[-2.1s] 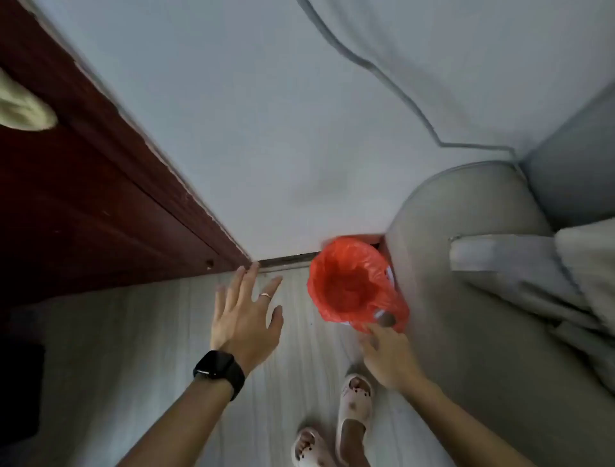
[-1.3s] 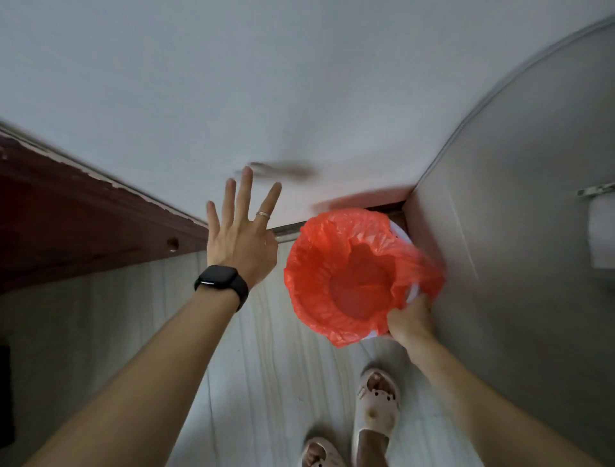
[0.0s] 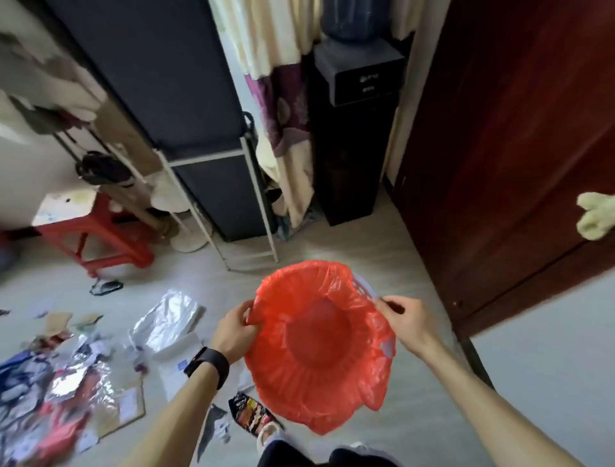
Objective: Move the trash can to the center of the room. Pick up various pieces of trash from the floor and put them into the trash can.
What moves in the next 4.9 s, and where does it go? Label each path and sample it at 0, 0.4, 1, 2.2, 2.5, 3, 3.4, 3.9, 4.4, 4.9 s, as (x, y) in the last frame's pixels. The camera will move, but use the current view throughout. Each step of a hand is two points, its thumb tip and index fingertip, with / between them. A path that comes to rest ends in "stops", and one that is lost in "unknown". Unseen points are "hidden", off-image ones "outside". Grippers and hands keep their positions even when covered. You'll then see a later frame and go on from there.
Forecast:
trash can with red bag liner: (320, 342) (145, 415) outside outside outside outside outside outside stops
left hand: (261, 325)/(262, 303) (58, 453)/(61, 417) outside outside outside outside outside outside outside outside
right hand: (374, 301)/(375, 308) (201, 336)/(198, 339) outside outside outside outside outside outside outside outside

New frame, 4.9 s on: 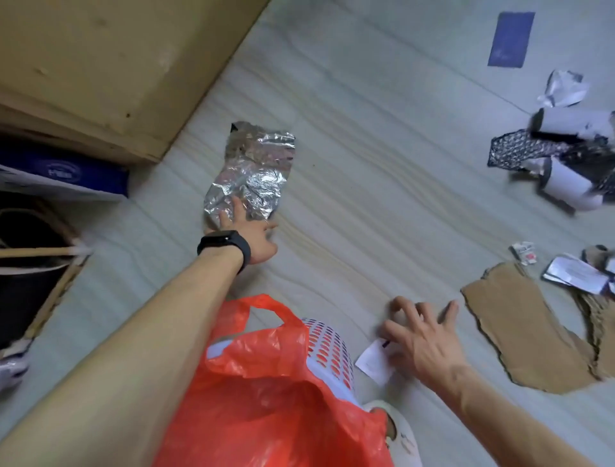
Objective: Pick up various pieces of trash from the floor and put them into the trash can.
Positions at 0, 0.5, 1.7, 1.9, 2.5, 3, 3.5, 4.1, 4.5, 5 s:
trash can with red bag liner: (279, 400) (279, 400) (357, 361) (390, 386) (356, 373) (356, 373) (356, 373) (356, 373) (351, 379) (325, 331)
silver and black foil snack wrapper: (253, 173) (305, 160) (198, 358) (221, 381) hidden outside outside (425, 449) (399, 409) (379, 409)
small white paper slip: (377, 361) (376, 331) (350, 312) (350, 312) (350, 312) (350, 312) (350, 312) hidden hidden hidden
left hand: (271, 245)/(274, 221) (262, 208)/(278, 195) outside/(208, 424) outside/(224, 454) unknown
right hand: (409, 382)/(397, 346) (403, 337)/(391, 325) outside/(448, 408) outside/(506, 442) unknown

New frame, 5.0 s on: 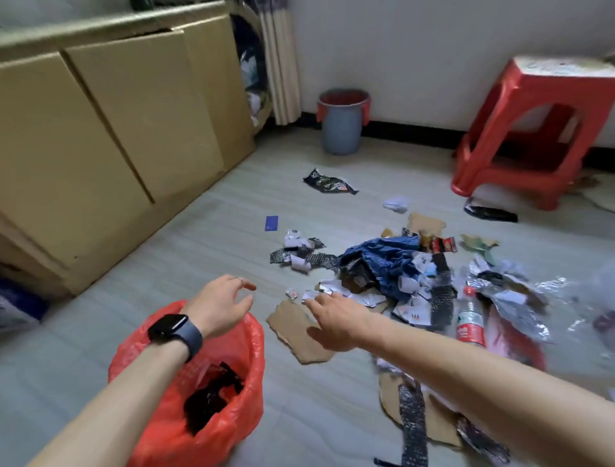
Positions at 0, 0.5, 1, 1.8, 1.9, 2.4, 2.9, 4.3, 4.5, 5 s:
white printed paper scraps: (332, 288) (332, 288) (332, 288) (324, 290) (289, 285) (177, 364) (181, 400) stops
pale greenish paper scraps: (366, 321) (366, 321) (372, 311) (385, 289) (370, 277) (229, 319) (235, 384) stops
small white paper scrap: hidden hidden hidden hidden (310, 306) (310, 306) (310, 306) (311, 308) (312, 292) (199, 304)
curled paper with black bubble wrap: (306, 263) (306, 263) (306, 263) (306, 263) (306, 263) (306, 263) hidden (307, 268) (327, 256) (271, 254)
left hand: (250, 296)/(254, 288) (373, 286)/(373, 275) (335, 302)/(343, 280) (319, 276)/(317, 272) (285, 272)/(282, 267) (159, 357)/(162, 352) (178, 322)/(180, 296) (303, 297)/(302, 298) (308, 288)/(305, 288) (202, 304)/(195, 303)
right hand: (306, 325)/(309, 300) (442, 320)/(447, 294) (360, 326)/(351, 292) (390, 283)/(387, 276) (374, 270)/(372, 260) (232, 320)/(227, 321) (268, 282)/(265, 263) (317, 271)/(314, 271) (329, 262)/(324, 255) (276, 271)/(266, 260)

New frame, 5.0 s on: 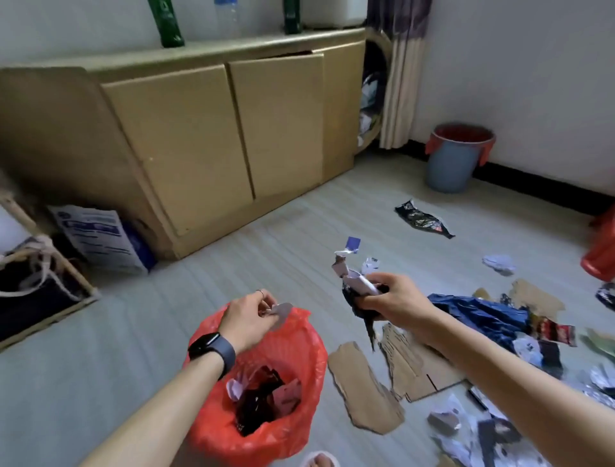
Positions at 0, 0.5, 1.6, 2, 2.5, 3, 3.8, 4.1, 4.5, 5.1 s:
curled paper with black bubble wrap: (360, 289) (269, 384) hidden hidden hidden hidden hidden hidden hidden hidden
small black bubble wrap piece: (358, 282) (358, 282) (358, 282) (355, 285) (342, 278) (341, 277) (344, 279) (337, 287) (334, 282) (311, 258)
rolled white paper scrap: (376, 274) (376, 274) (376, 274) (370, 271) (365, 253) (352, 252) (355, 271) (366, 298) (366, 299) (361, 280)
small blue card: (353, 244) (353, 244) (353, 244) (353, 244) (353, 244) (353, 244) (369, 261) (378, 287) (374, 306) (367, 289)
left hand: (281, 314)/(275, 311) (235, 355)/(233, 349) (354, 292)/(356, 286) (344, 285)/(350, 278) (326, 282)/(335, 271) (327, 281)/(335, 270) (327, 279)/(333, 275) (321, 284)/(324, 285) (318, 278)/(321, 280) (287, 256)/(297, 251)
right hand: (360, 308)/(353, 293) (279, 354)/(285, 332) (395, 304)/(397, 291) (383, 288)/(380, 273) (372, 257)/(373, 261) (356, 252)/(362, 256) (367, 268)/(373, 275) (381, 300)/(387, 299) (378, 298)/(386, 300) (371, 287)/(381, 288)

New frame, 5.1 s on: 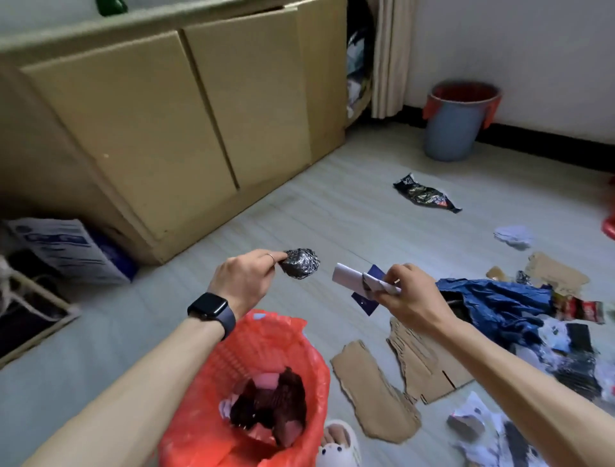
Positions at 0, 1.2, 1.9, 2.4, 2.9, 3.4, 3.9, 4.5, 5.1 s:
trash can with red bag liner: (252, 397) (252, 397) (252, 397) (252, 397) (252, 397) (252, 397) (252, 397) (252, 397) (256, 375)
rolled white paper scrap: (361, 281) (275, 376) hidden hidden hidden hidden hidden hidden hidden
crumpled white paper: (471, 416) (471, 416) (471, 416) (471, 416) (477, 417) (341, 302) (257, 369) (247, 377) (238, 384)
long black bubble wrap strip: (575, 366) (575, 366) (575, 366) (575, 366) (582, 432) (478, 298) (290, 352) (282, 383) (288, 378)
left hand: (269, 264)/(282, 255) (231, 362)/(233, 328) (497, 403)/(504, 380) (478, 461)/(481, 422) (470, 394)/(472, 382) (330, 282)/(334, 271) (230, 355)/(225, 344) (289, 365)/(279, 332) (308, 391)/(295, 349)
right hand: (375, 290)/(386, 290) (330, 349)/(334, 334) (604, 454)/(609, 423) (511, 435)/(543, 417) (578, 445)/(590, 449) (507, 326)/(499, 301) (310, 355)/(321, 350) (318, 340)/(330, 307) (319, 346)/(319, 340)

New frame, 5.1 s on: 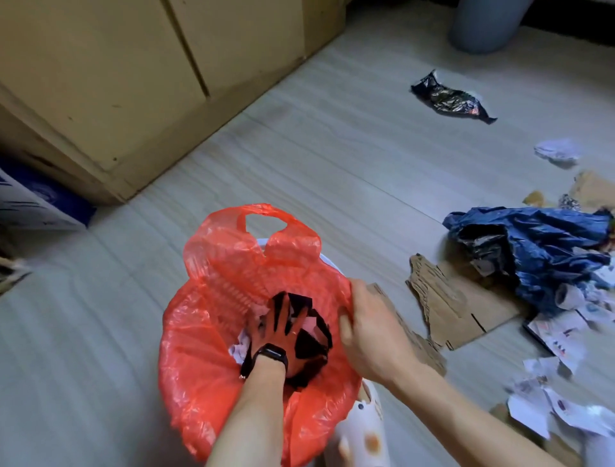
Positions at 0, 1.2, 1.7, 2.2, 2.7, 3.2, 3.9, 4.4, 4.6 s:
black bubble wrap strip with thin tail: outside outside outside (523, 418) (510, 414) (504, 320) (245, 340) hidden hidden
white foam block: outside outside (611, 462) (596, 453) (578, 445) outside (321, 353) (295, 364) (295, 364)
torn white label scrap: (595, 420) (595, 420) (595, 420) (595, 420) (573, 403) outside (288, 309) hidden hidden
left hand: (326, 352)/(304, 301) outside/(566, 450) outside (536, 392)/(529, 379) (509, 383)/(514, 373) (510, 290)/(516, 273) (219, 326)/(219, 308) (246, 316)/(249, 299) (338, 297)/(343, 275)
right hand: (345, 312)/(343, 304) outside outside outside/(596, 419) (579, 455)/(589, 430) outside (296, 373)/(322, 344) (332, 326)/(336, 303) (457, 309)/(453, 284)

